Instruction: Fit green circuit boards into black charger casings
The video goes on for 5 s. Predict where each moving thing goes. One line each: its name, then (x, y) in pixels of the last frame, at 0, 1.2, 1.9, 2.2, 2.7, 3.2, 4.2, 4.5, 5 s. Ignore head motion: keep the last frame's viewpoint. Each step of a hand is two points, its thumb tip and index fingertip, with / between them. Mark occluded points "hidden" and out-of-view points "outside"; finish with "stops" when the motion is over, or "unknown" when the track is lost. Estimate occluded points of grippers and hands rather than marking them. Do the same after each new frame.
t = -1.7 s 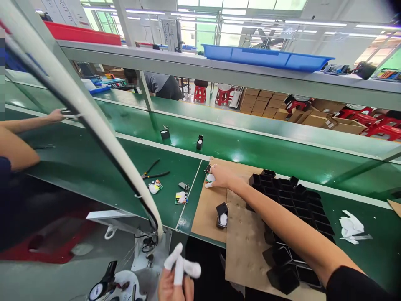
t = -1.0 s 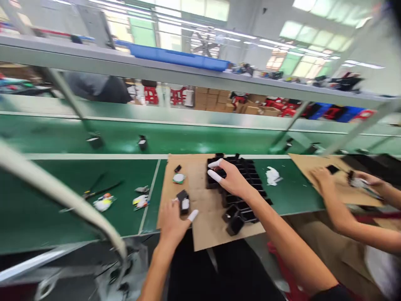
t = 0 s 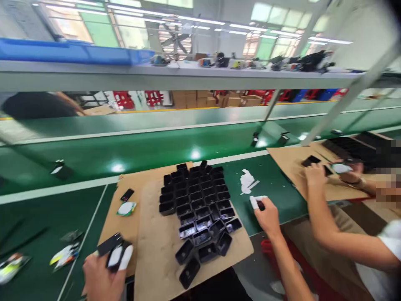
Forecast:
black charger casing: (189, 273) (193, 269) (197, 281) (179, 300) outside outside outside outside outside
green circuit board with black plug cover: (127, 208) (127, 208) (127, 208) (127, 208) (124, 217) (80, 259) outside outside (171, 297)
right hand: (251, 197)/(253, 200) (233, 272)/(210, 270) (206, 287)/(191, 295) outside (114, 223)/(121, 214) outside/(69, 258) outside/(150, 292) outside/(168, 290) outside/(154, 299)

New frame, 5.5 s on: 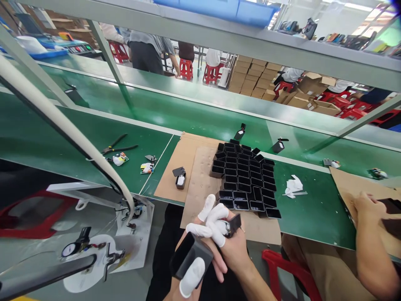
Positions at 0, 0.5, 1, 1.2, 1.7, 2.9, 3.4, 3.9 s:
black charger casing: (190, 258) (187, 254) (186, 245) (190, 253) (196, 237) (195, 244) (203, 246) (199, 230)
green circuit board with black plug cover: (224, 227) (219, 231) (224, 239) (224, 241) (219, 222) (238, 233) (248, 247) (238, 238)
left hand: (195, 253)/(198, 225) (192, 248)/(202, 239) (201, 240)/(203, 239) (203, 252)/(212, 246) (219, 235)/(203, 223) (213, 249)/(204, 227) (216, 256)/(205, 226) (202, 239)/(195, 224)
right hand: (200, 225)/(208, 228) (199, 237)/(204, 237) (211, 244)/(201, 239) (215, 239)/(204, 239) (232, 205)/(204, 208) (245, 255)/(232, 217) (255, 281)/(244, 224) (239, 266)/(238, 221)

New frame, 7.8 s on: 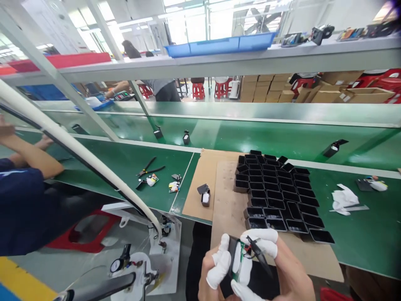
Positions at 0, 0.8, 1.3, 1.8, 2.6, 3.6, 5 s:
black charger casing: (233, 258) (244, 254) (253, 248) (243, 235) (232, 201) (234, 209) (232, 206)
left hand: (234, 276)/(231, 258) (242, 254)/(229, 235) (250, 259)/(240, 245) (234, 236)/(231, 225) (230, 206)/(231, 201) (228, 210)/(228, 200) (234, 212)/(235, 208)
right hand: (238, 276)/(246, 249) (256, 277)/(256, 235) (262, 241)/(257, 222) (256, 233)/(253, 218) (308, 244)/(296, 243) (327, 258)/(324, 249) (318, 246)/(311, 244)

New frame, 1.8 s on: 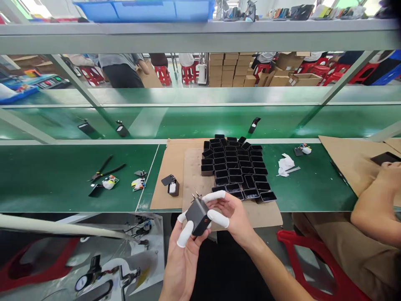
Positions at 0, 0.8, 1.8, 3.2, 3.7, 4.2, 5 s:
black charger casing: (198, 217) (194, 188) (192, 196) (196, 192) (190, 205) (181, 248) (183, 223)
left hand: (189, 220)/(190, 211) (192, 193)/(193, 188) (185, 198)/(187, 188) (198, 197)/(199, 193) (178, 222)/(176, 201) (167, 257)/(171, 230) (172, 223)/(181, 213)
right hand: (207, 212)/(208, 200) (250, 209)/(244, 210) (268, 214)/(268, 209) (262, 208)/(259, 207) (277, 207)/(274, 205) (269, 238)/(266, 233) (258, 228)/(257, 223)

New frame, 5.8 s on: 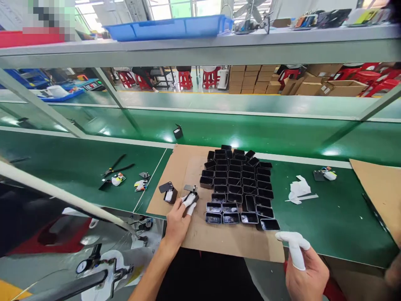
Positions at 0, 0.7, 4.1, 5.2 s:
right hand: (286, 242)/(284, 238) (310, 236)/(302, 237) (130, 266)/(130, 261) (131, 204)/(131, 200)

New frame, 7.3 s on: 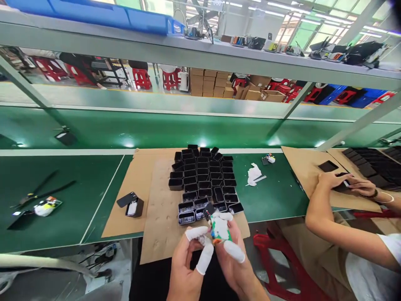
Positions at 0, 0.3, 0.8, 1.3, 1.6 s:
green circuit board with black plug cover: (220, 228) (209, 234) (191, 248) (189, 258) (193, 254)
left hand: (208, 245)/(202, 232) (204, 251)/(200, 239) (180, 246)/(182, 236) (186, 253)/(197, 260) (188, 250)/(195, 246)
right hand: (222, 243)/(221, 217) (209, 248)/(213, 223) (197, 269)/(206, 236) (174, 287)/(182, 245) (185, 266)/(187, 240)

